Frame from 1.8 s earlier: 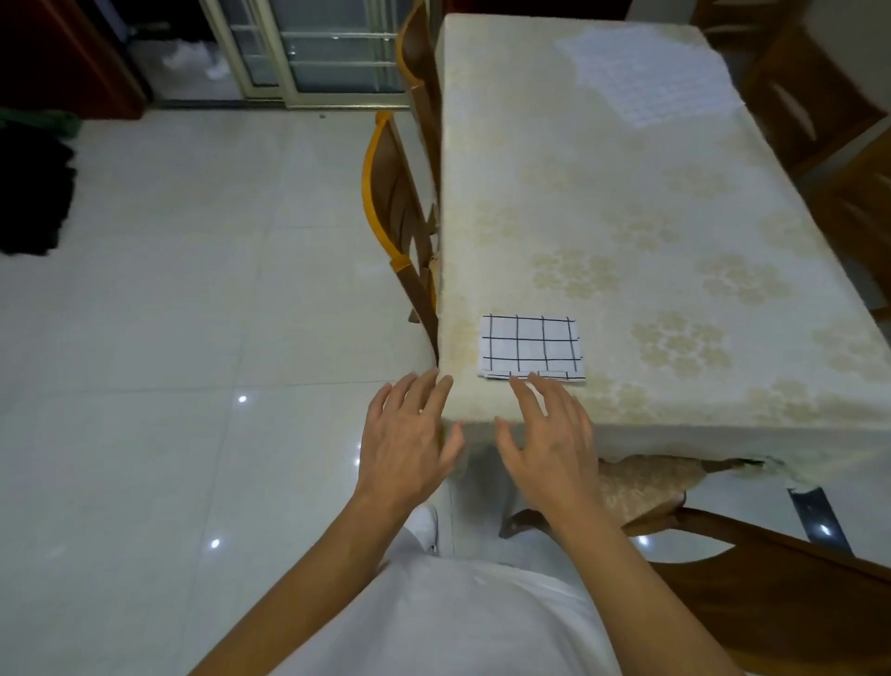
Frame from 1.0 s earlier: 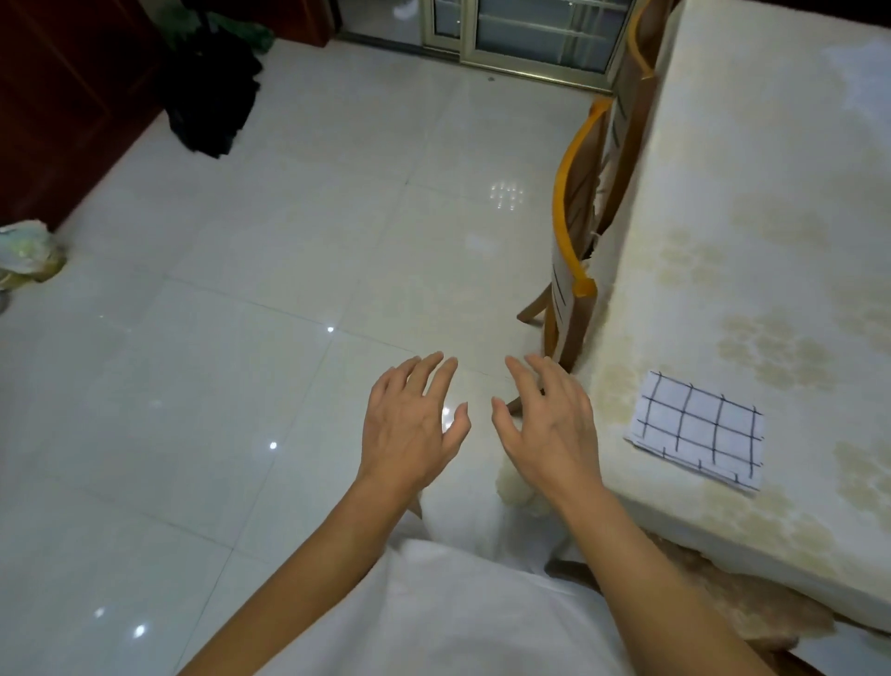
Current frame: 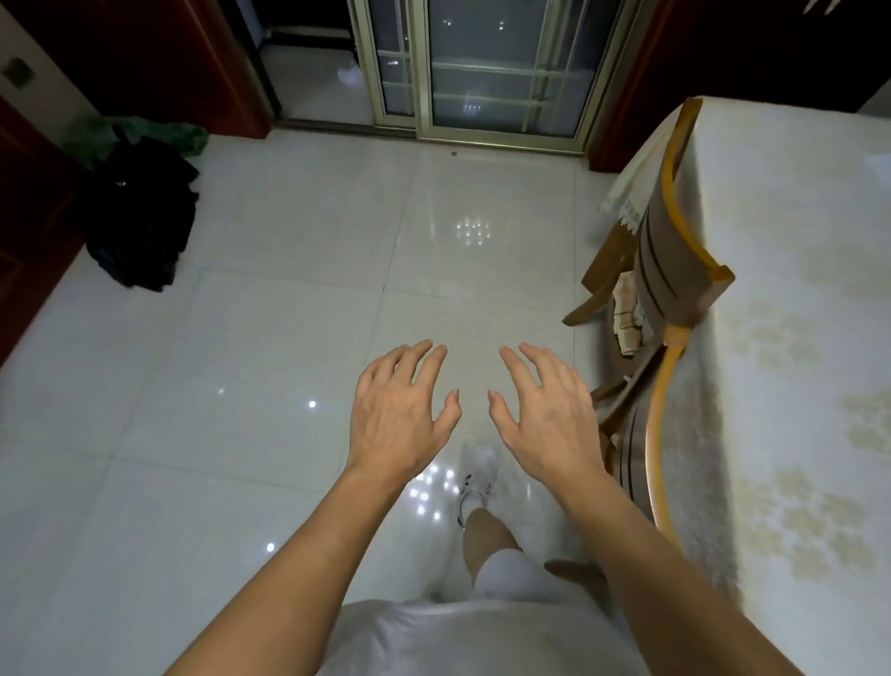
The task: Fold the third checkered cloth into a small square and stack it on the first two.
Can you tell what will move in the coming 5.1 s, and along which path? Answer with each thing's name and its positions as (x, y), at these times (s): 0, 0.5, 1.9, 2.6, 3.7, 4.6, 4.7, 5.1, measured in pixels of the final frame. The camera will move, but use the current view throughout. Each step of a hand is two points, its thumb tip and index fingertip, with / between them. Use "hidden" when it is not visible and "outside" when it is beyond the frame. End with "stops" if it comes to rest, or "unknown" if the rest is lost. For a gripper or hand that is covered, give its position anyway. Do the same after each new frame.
left hand: (448, 391)/(431, 354) (503, 205)/(486, 190) (546, 12)/(543, 8) outside outside outside outside outside
right hand: (498, 394)/(512, 355) (540, 207)/(550, 196) (564, 8)/(577, 18) outside outside outside outside outside

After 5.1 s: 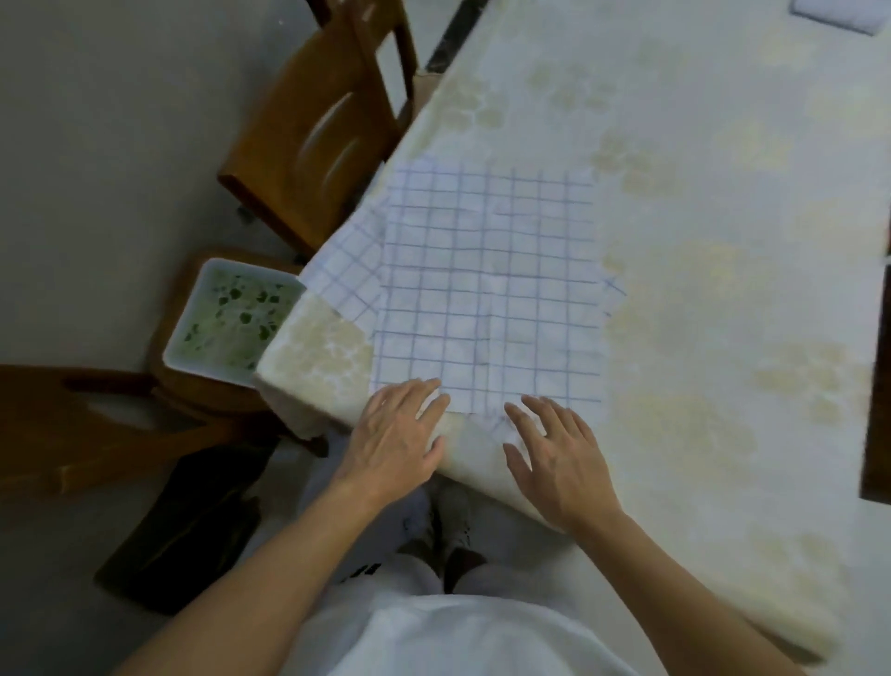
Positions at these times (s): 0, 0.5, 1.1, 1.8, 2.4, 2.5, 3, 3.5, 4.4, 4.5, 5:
white cloth with black checks: (489, 290) (489, 290) (492, 278) (485, 315) (494, 408) (496, 425) (492, 412) (493, 362) (492, 346) stops
left hand: (437, 443)/(439, 402) (448, 417)/(459, 374) (438, 395)/(456, 379) (407, 433)/(433, 418) (412, 535)/(429, 515) (413, 561)/(431, 538) (428, 470)/(434, 446) (433, 310)/(439, 299) (472, 330)/(467, 295) (475, 342)/(468, 302) (471, 362)/(465, 317)
right hand: (512, 446)/(516, 412) (519, 417)/(522, 370) (517, 418)/(518, 377) (545, 459)/(531, 425) (566, 565)/(547, 529) (577, 583)/(553, 544) (591, 484)/(574, 447) (561, 325)/(550, 301) (531, 321)/(533, 289) (518, 333)/(528, 297) (528, 349)/(549, 310)

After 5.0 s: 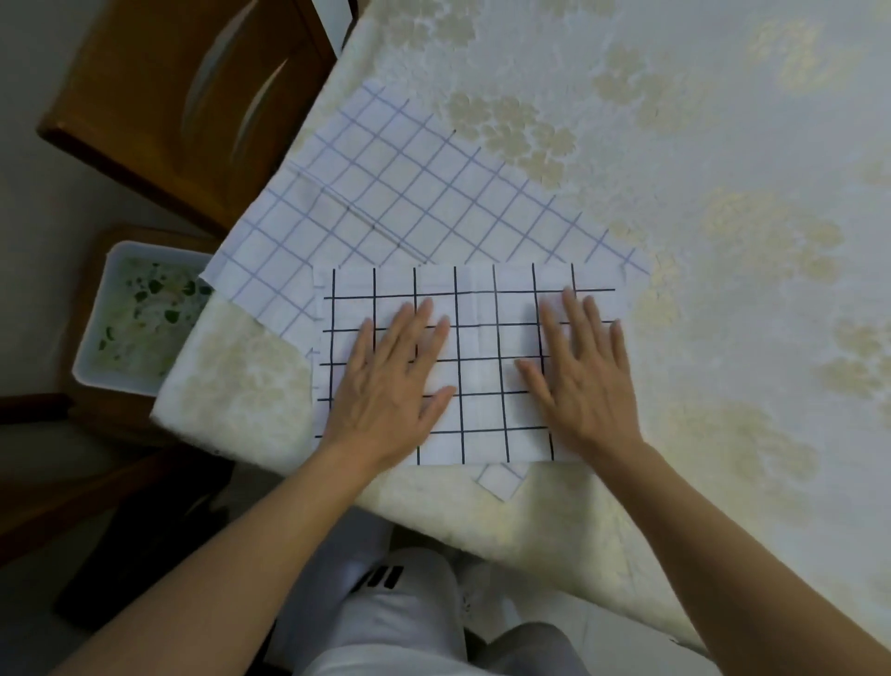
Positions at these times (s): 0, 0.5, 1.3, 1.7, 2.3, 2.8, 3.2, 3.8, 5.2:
white cloth with black checks: (473, 364) (469, 371) (455, 363) (464, 369) (488, 369) (496, 361) (516, 353) (592, 371) (531, 382)
left hand: (448, 384)/(436, 320) (431, 425)/(415, 359) (439, 417)/(463, 360) (559, 342)/(598, 334) (600, 348)/(633, 341) (635, 352)/(638, 349) (657, 341)/(657, 340) (702, 304)/(724, 312) (448, 337)/(467, 352)
right hand: (524, 360)/(550, 303) (481, 400)/(503, 338) (534, 386)/(568, 335) (610, 410)/(628, 381) (616, 390)/(639, 389) (619, 379)/(643, 383) (653, 375)/(658, 386) (746, 348)/(757, 344) (487, 437)/(499, 414)

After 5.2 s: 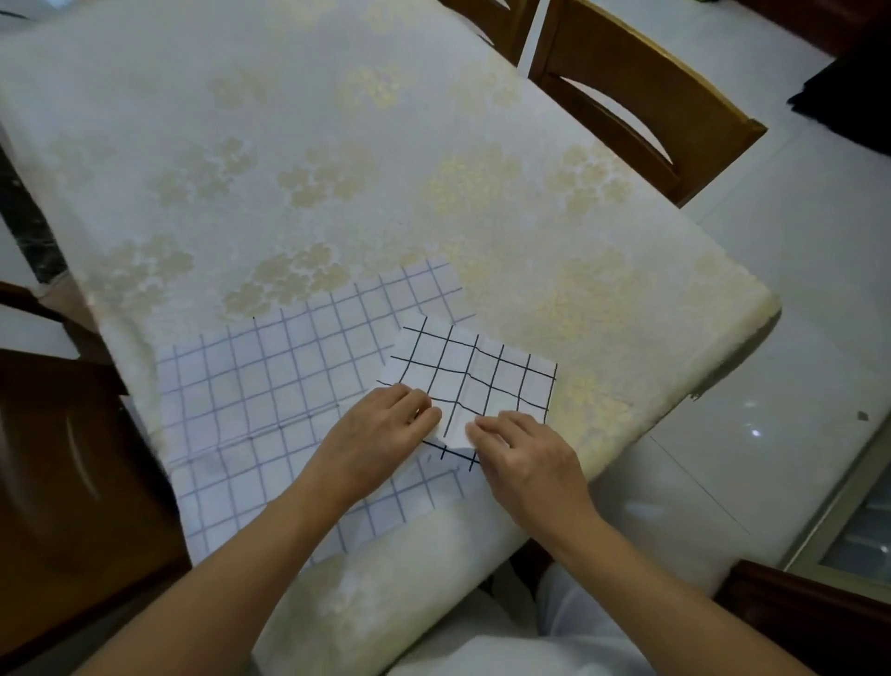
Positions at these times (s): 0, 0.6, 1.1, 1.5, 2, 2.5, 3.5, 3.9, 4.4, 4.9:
white cloth with black checks: (471, 390) (472, 395) (471, 403) (481, 402) (473, 401) (465, 400) (459, 398) (445, 392) (430, 377) (441, 393)
left hand: (404, 427)/(424, 421) (435, 433)/(438, 415) (473, 383)/(482, 341) (464, 375)/(453, 326) (453, 377)/(438, 327) (411, 385)/(394, 353) (390, 380)/(372, 378) (374, 363)/(372, 375) (363, 384)/(365, 363) (451, 434)/(453, 411)
right hand: (490, 444)/(479, 426) (498, 434)/(493, 411) (472, 379)/(503, 340) (495, 398)/(538, 350) (492, 416)/(530, 364) (508, 380)/(500, 334) (396, 372)/(377, 359) (380, 360)/(371, 361) (381, 330)/(387, 338) (475, 387)/(459, 392)

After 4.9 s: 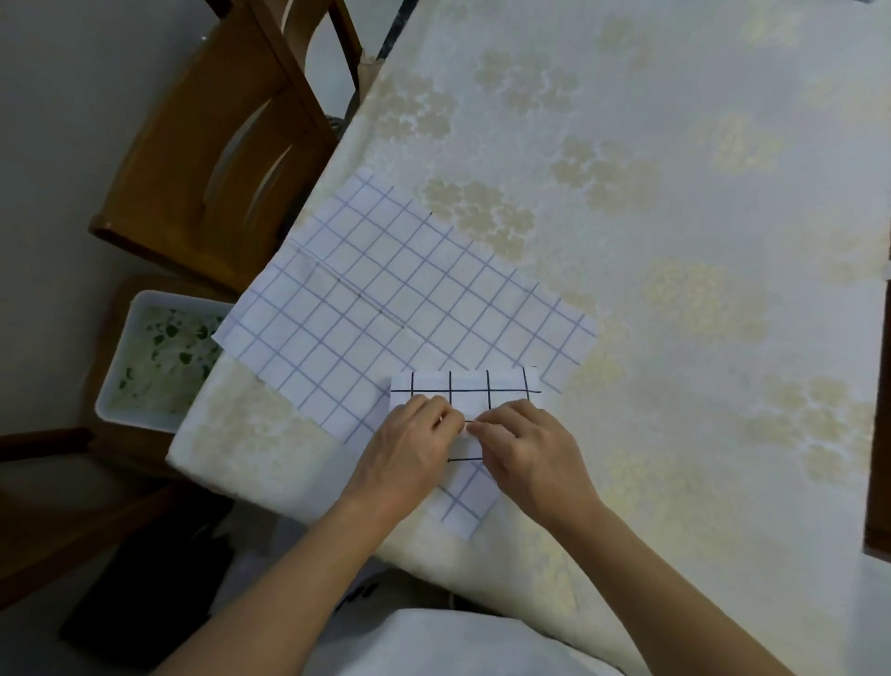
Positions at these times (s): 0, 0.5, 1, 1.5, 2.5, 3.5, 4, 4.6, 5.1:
white cloth with black checks: (465, 411) (467, 420) (468, 424) (468, 423) (469, 426) (476, 414) (534, 416) (551, 491) (616, 635)
left hand: (436, 443)/(455, 433) (460, 465)/(453, 462) (465, 423)/(456, 373) (474, 430)/(461, 374) (392, 419)/(387, 421) (409, 403)/(407, 412) (463, 401)/(466, 391) (498, 415)/(469, 441) (584, 524)/(541, 541)
right hand: (491, 440)/(476, 427) (494, 461)/(486, 453) (466, 416)/(478, 365) (481, 414)/(492, 366) (546, 415)/(548, 411) (536, 396)/(548, 403) (613, 399)/(606, 412) (647, 517)/(611, 546) outside

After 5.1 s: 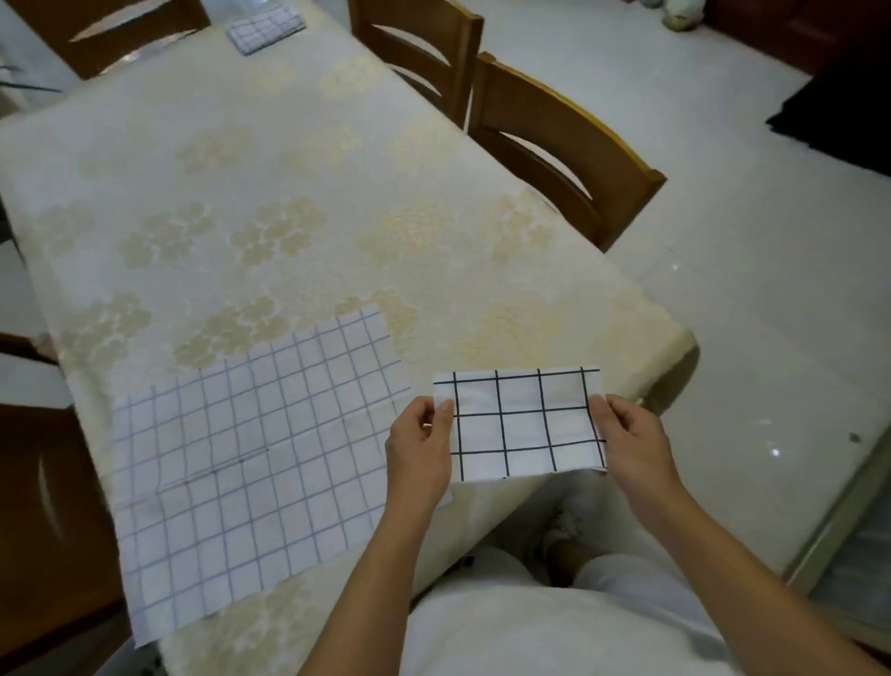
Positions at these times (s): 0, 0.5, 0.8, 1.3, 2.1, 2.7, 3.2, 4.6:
white cloth with black checks: (522, 424) (686, 409) (832, 368) outside (856, 128) (749, 52) outside outside
left hand: (446, 400)/(439, 436) (619, 365)/(624, 387) (767, 321)/(769, 346) (889, 282)/(883, 304) (800, 110)/(797, 133) (707, 44)/(707, 69) outside outside
right hand: (593, 398)/(573, 417) (759, 411)/(737, 423) outside outside outside (789, 19)/(784, 57) outside outside

